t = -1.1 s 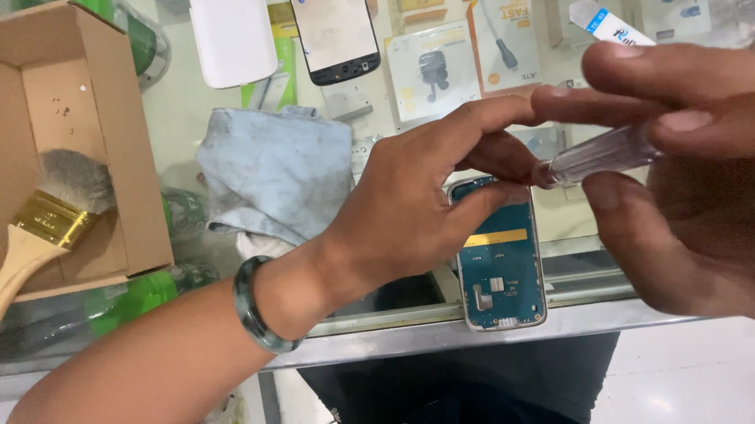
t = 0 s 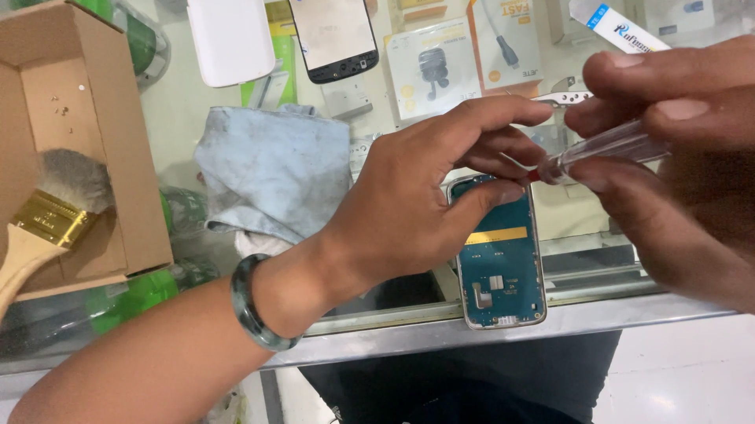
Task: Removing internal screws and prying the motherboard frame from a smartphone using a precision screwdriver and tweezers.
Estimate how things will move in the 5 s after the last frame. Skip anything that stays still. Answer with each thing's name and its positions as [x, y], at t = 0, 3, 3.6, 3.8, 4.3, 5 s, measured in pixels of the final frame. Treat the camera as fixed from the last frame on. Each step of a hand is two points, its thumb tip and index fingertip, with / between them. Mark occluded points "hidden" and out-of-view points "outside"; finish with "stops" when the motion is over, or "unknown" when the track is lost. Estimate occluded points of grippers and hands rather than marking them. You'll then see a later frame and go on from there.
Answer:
clear-handled precision screwdriver: [599, 154] hidden hidden [647, 77] [656, 110] hidden

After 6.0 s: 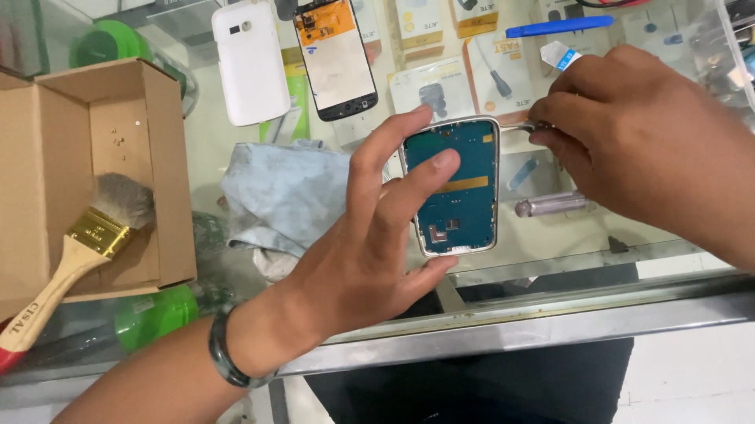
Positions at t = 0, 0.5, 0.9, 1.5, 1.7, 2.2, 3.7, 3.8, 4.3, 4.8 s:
opened smartphone with teal motherboard: [454, 186] [433, 159] [426, 158] [432, 160] [435, 163] [441, 166] [454, 173] stops
curved metal tweezers: [540, 125] [555, 200] [570, 198] [569, 151] [566, 130] [539, 189] [595, 163] [582, 174] [574, 172] [559, 168]
left hand: [458, 249]/[450, 169] [449, 226]/[404, 130] [450, 226]/[392, 131] [452, 221]/[407, 155] [457, 223]/[416, 161] [459, 223]/[432, 179] [452, 224]/[441, 190] [450, 226]/[441, 192] [454, 214]/[455, 203] [457, 225]/[451, 207]
right hand: [543, 133]/[538, 113] [559, 195]/[554, 176] [579, 204]/[556, 138] [538, 170]/[567, 161] [585, 144]/[554, 139] [530, 194]/[531, 168] [566, 173]/[587, 192] [554, 187]/[568, 132] [546, 181]/[561, 136] [542, 166]/[542, 143]

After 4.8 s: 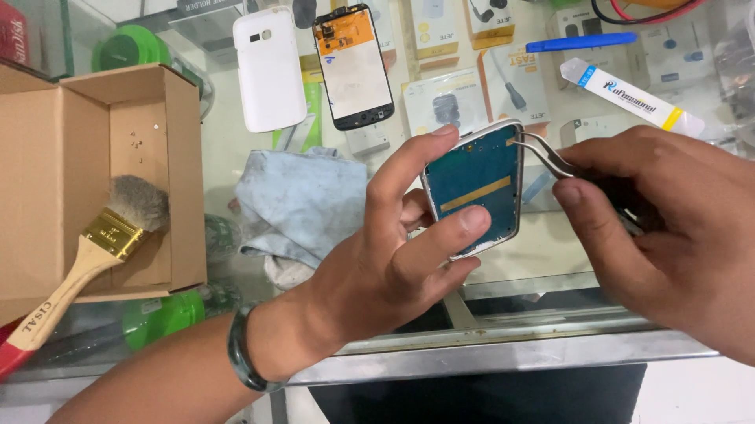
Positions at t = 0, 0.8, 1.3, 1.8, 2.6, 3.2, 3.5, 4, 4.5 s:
opened smartphone with teal motherboard: [475, 188] [474, 185] [484, 191] [481, 191] [483, 192] [501, 188] [495, 196] [489, 196] [480, 204]
curved metal tweezers: [583, 186] [570, 157] [565, 168] [560, 162] [643, 183] [606, 176] [598, 175] [597, 180] [554, 298]
left hand: [473, 239]/[475, 224] [477, 243]/[460, 205] [471, 247]/[466, 217] [476, 251]/[463, 210] [477, 246]/[472, 193] [453, 220]/[458, 143] [444, 198]/[460, 156] [442, 196]/[459, 166] [436, 230]/[464, 240]
right hand: [565, 184]/[565, 160] [585, 169]/[565, 156] [569, 172]/[560, 162] [566, 168]/[557, 164] [564, 195]/[581, 137] [537, 189]/[535, 174] [530, 223]/[542, 201] [529, 220]/[539, 200] [517, 247]/[541, 239]

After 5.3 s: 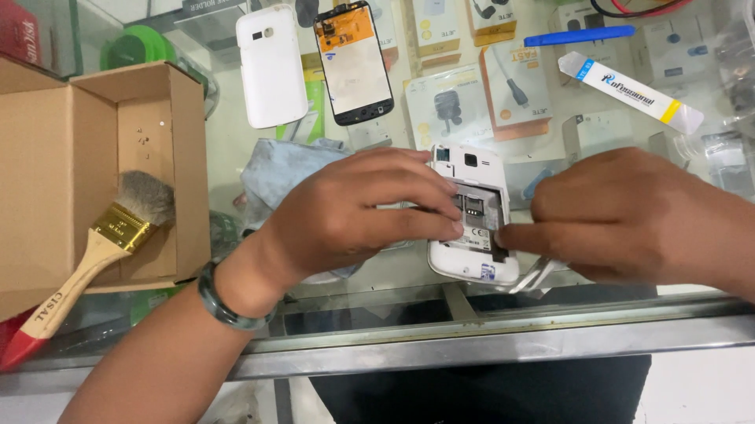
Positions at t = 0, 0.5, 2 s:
opened smartphone with teal motherboard: [472, 216] [482, 204] [499, 199]
curved metal tweezers: [541, 271] [583, 171] [583, 135]
left hand: [436, 225]/[455, 232] [434, 213]/[444, 176] [461, 230]/[472, 197]
right hand: [529, 242]/[503, 234] [530, 218]/[505, 177] [540, 163]/[515, 157]

